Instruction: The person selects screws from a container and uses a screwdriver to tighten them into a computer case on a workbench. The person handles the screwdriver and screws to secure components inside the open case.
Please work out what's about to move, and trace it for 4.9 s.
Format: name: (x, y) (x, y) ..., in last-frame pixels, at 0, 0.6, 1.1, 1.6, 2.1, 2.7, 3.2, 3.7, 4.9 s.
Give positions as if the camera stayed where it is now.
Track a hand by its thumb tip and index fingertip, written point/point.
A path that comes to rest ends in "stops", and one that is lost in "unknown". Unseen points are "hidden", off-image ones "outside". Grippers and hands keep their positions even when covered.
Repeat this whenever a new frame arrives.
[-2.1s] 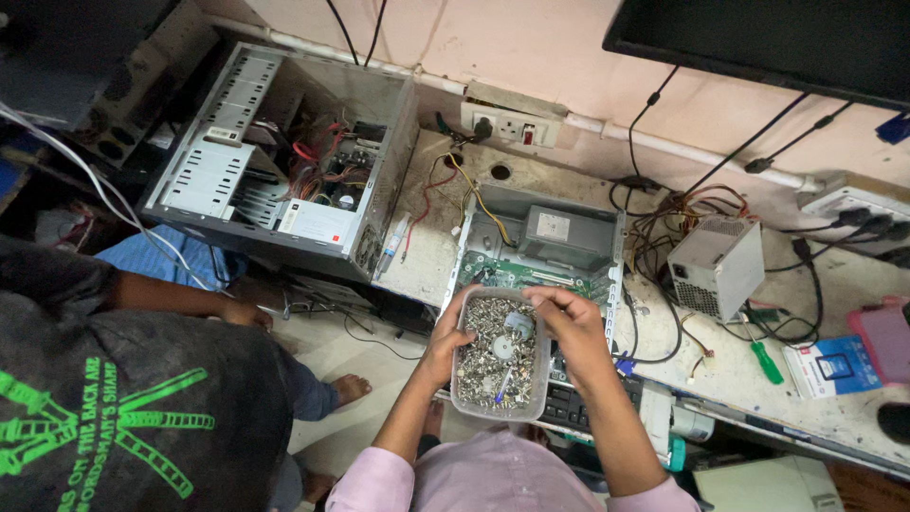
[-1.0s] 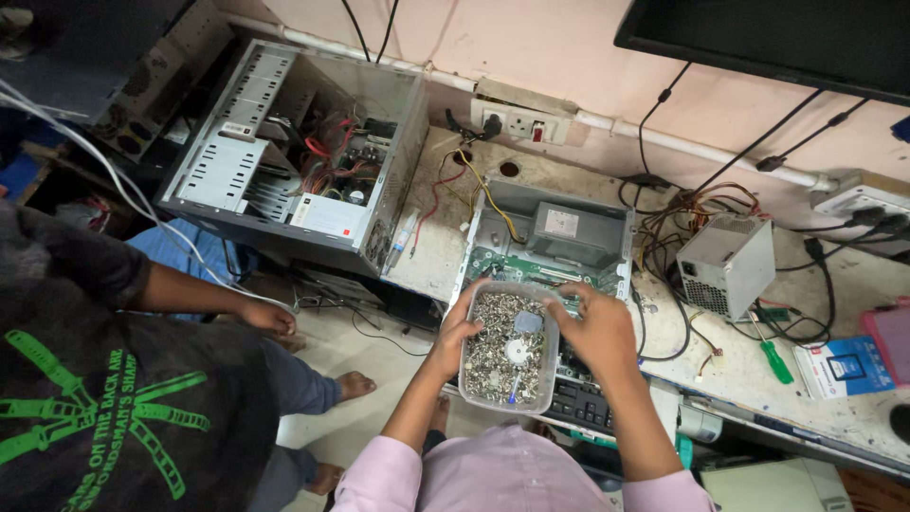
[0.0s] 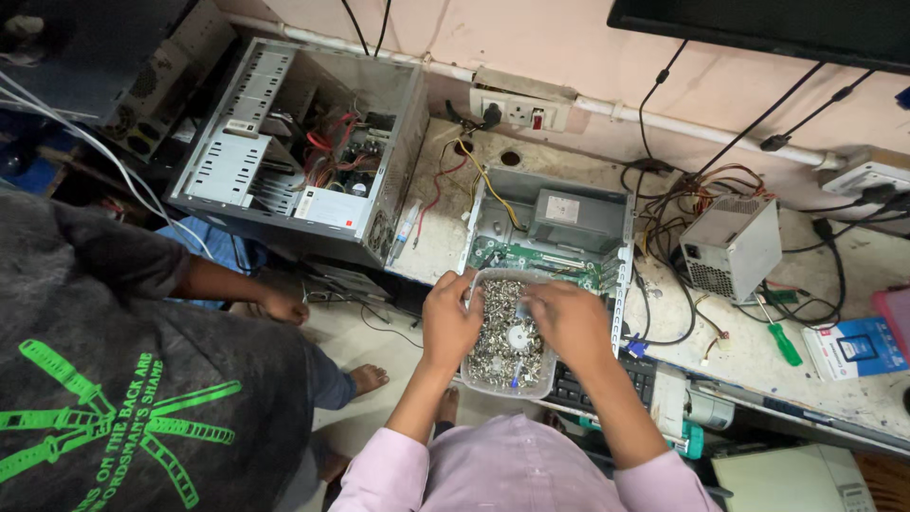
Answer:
right hand: (527, 303)/(526, 293) (497, 350)/(505, 353) (508, 329)/(500, 327) (504, 355)/(505, 359) (499, 304)/(501, 301) (506, 297)/(500, 288) (529, 290)/(523, 287) (500, 306)/(503, 298) (475, 350)/(490, 330)

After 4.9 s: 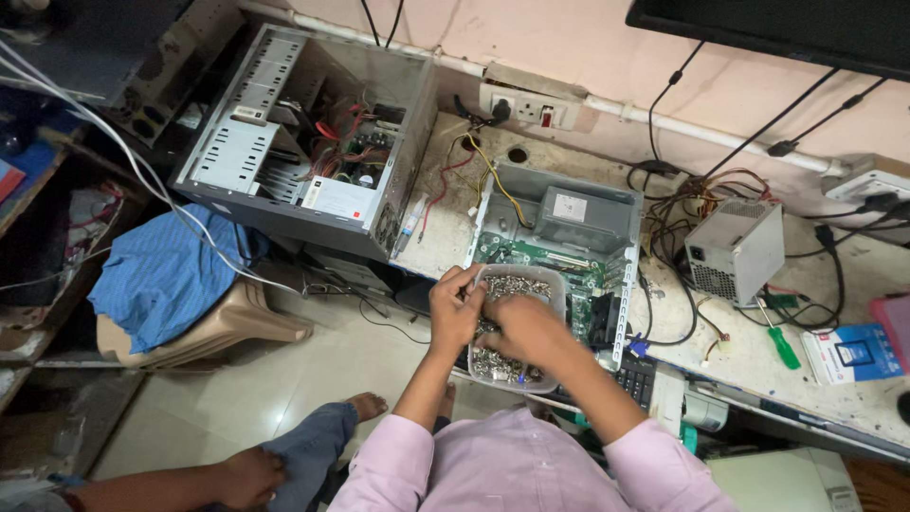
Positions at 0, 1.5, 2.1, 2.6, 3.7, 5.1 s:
right hand: (485, 346)/(500, 327) (502, 332)/(495, 326) (500, 333)/(502, 329) (563, 277)/(558, 283) (525, 320)/(510, 310) (513, 305)/(504, 299)

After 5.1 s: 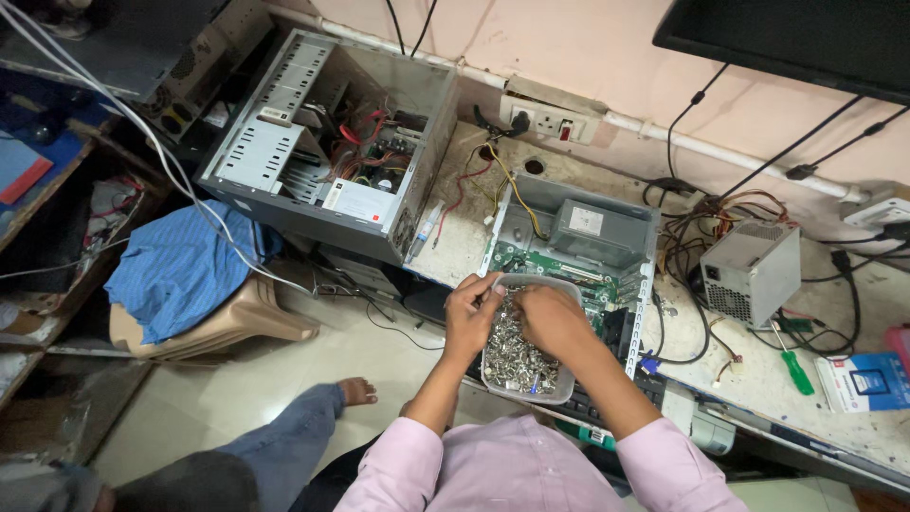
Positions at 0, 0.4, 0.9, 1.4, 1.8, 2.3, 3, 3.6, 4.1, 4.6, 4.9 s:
right hand: (528, 316)/(519, 310) (517, 320)/(524, 318) (512, 315)/(516, 308) (540, 287)/(526, 290) (514, 319)/(515, 306) (525, 327)/(517, 303) (508, 344)/(505, 316) (528, 320)/(522, 311) (516, 315)/(514, 312) (584, 298)/(582, 309) (616, 345)/(601, 348)

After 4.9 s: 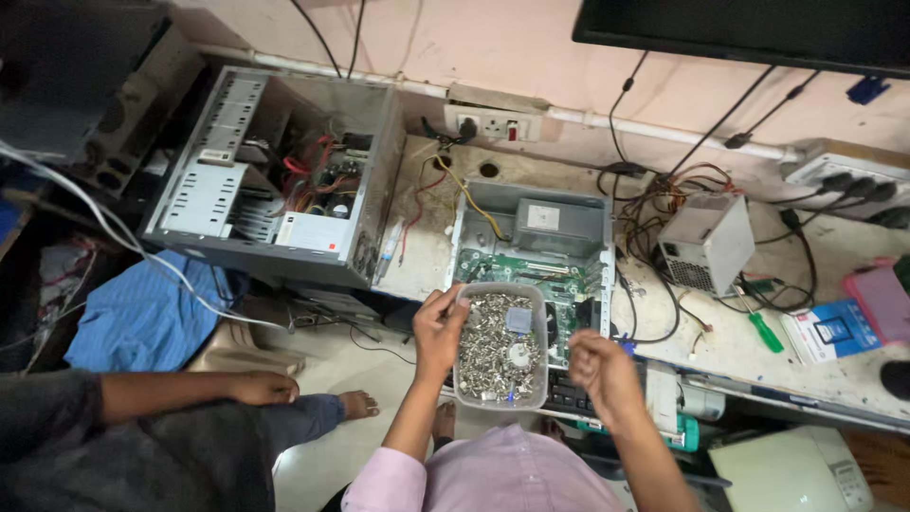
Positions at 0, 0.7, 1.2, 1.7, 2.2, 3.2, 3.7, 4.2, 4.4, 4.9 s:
clear plastic container of screws: (500, 346) (591, 347) (759, 384) (767, 361) stops
green-handled screwdriver: (758, 324) (758, 324) (758, 324) (758, 324) (758, 324) (758, 324) hidden hidden hidden (869, 298)
left hand: (466, 302)/(464, 287) (534, 302)/(534, 279) (527, 324)/(526, 308) (528, 328)/(528, 320) (525, 329)/(524, 322) (527, 331)/(526, 323) (522, 316)/(520, 310) stops
right hand: (584, 335)/(571, 340) (622, 377)/(618, 386) (763, 410)/(756, 430) (708, 374)/(703, 393) (662, 321)/(655, 313) (657, 326)/(654, 316) (754, 294)/(783, 300) (761, 307)/(793, 290) (766, 304)/(798, 288) (868, 294)/outside

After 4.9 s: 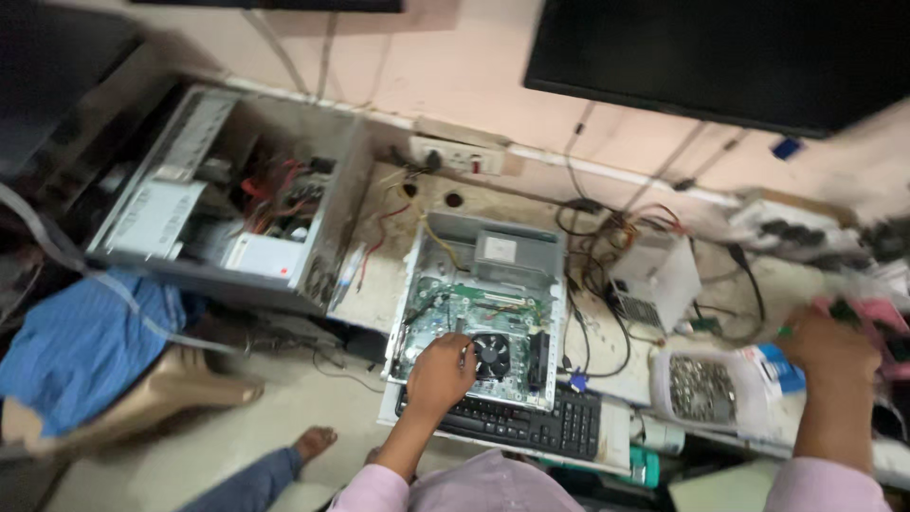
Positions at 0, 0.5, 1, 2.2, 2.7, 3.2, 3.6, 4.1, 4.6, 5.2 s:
green-handled screwdriver: (796, 327) (647, 373) (632, 362) (555, 368) (547, 356) (541, 350) (534, 351) (539, 341) (549, 318) (547, 313)
left hand: (471, 348)/(468, 345) (475, 360)/(473, 359) (475, 359)/(473, 354) (465, 341)/(464, 331) (473, 348)/(474, 340) (473, 348)/(472, 339) (474, 349)/(476, 340) (473, 346)/(474, 333) (468, 332)/(468, 326) (461, 304)/(478, 294)
right hand: (797, 323)/(848, 316) (624, 356)/(631, 362) (611, 347)/(621, 358) (561, 369)/(574, 351) (569, 353)/(583, 336) (568, 349)/(581, 332) (555, 352)/(570, 315) (557, 336)/(592, 302) (554, 312)/(578, 296) (548, 307)/(565, 296)

